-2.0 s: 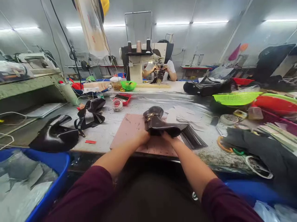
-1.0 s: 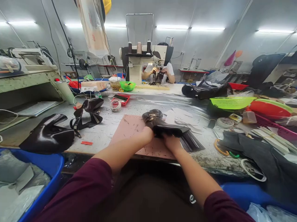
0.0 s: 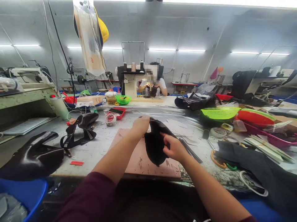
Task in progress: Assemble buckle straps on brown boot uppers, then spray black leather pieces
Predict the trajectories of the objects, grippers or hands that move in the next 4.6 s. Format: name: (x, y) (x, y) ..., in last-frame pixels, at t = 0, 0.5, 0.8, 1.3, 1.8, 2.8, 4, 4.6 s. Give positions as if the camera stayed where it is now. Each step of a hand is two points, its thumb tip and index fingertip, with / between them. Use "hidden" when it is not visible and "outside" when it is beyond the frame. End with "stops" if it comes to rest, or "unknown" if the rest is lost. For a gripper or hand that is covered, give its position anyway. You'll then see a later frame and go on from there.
brown boot upper with buckle straps: (157, 141) (164, 143) (165, 143) (166, 143) (171, 146) (169, 147) (172, 148) (162, 144)
left hand: (144, 124)/(146, 121) (149, 126)/(151, 127) (153, 126)/(153, 126) (155, 126)/(155, 127) (156, 129)/(155, 129) (162, 129)/(162, 131) (166, 128)/(162, 130) (159, 125)/(160, 127)
right hand: (165, 147)/(163, 146) (170, 125)/(170, 127) (164, 129)/(163, 126) (165, 127)/(164, 127) (170, 130)/(169, 126) (170, 130)/(169, 131) (172, 131)/(171, 133) (175, 132)/(169, 129)

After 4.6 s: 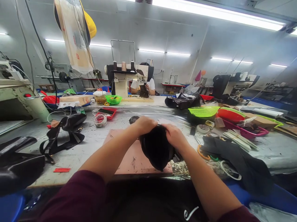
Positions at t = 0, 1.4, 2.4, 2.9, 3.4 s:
brown boot upper with buckle straps: (155, 144) (156, 142) (136, 142) (137, 144) (138, 144)
left hand: (152, 125)/(153, 127) (149, 135)/(153, 124) (120, 171)/(123, 170) (128, 167)/(128, 167) (128, 163)/(128, 163)
right hand: (167, 131)/(161, 128) (161, 160)/(157, 156) (136, 166)/(135, 157) (143, 154)/(141, 145) (142, 163)/(142, 159)

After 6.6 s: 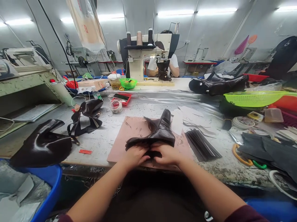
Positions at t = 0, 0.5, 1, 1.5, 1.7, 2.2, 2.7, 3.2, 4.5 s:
brown boot upper with buckle straps: (157, 133) (155, 137) (155, 131) (160, 138) (161, 139) (162, 139) (162, 136) (163, 135) (164, 137)
left hand: (149, 158)/(149, 149) (141, 169)/(145, 161) (160, 156)/(163, 159) (148, 158)/(152, 154) (152, 166)/(155, 165) (162, 176)/(165, 164) (165, 171)/(163, 161) (157, 149)/(163, 148) (171, 183)/(173, 157)
right hand: (156, 158)/(149, 154) (164, 170)/(154, 170) (148, 155)/(146, 136) (162, 162)/(158, 149) (163, 158)/(161, 154) (164, 153)/(161, 154) (167, 162)/(162, 143) (173, 157)/(163, 148) (193, 161)/(183, 154)

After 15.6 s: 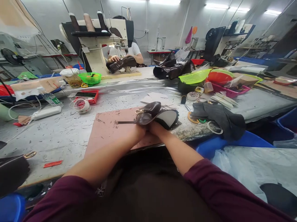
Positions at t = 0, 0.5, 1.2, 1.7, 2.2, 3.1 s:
brown boot upper with loose straps: hidden (152, 118) (123, 121) (130, 113) (134, 113) (132, 112)

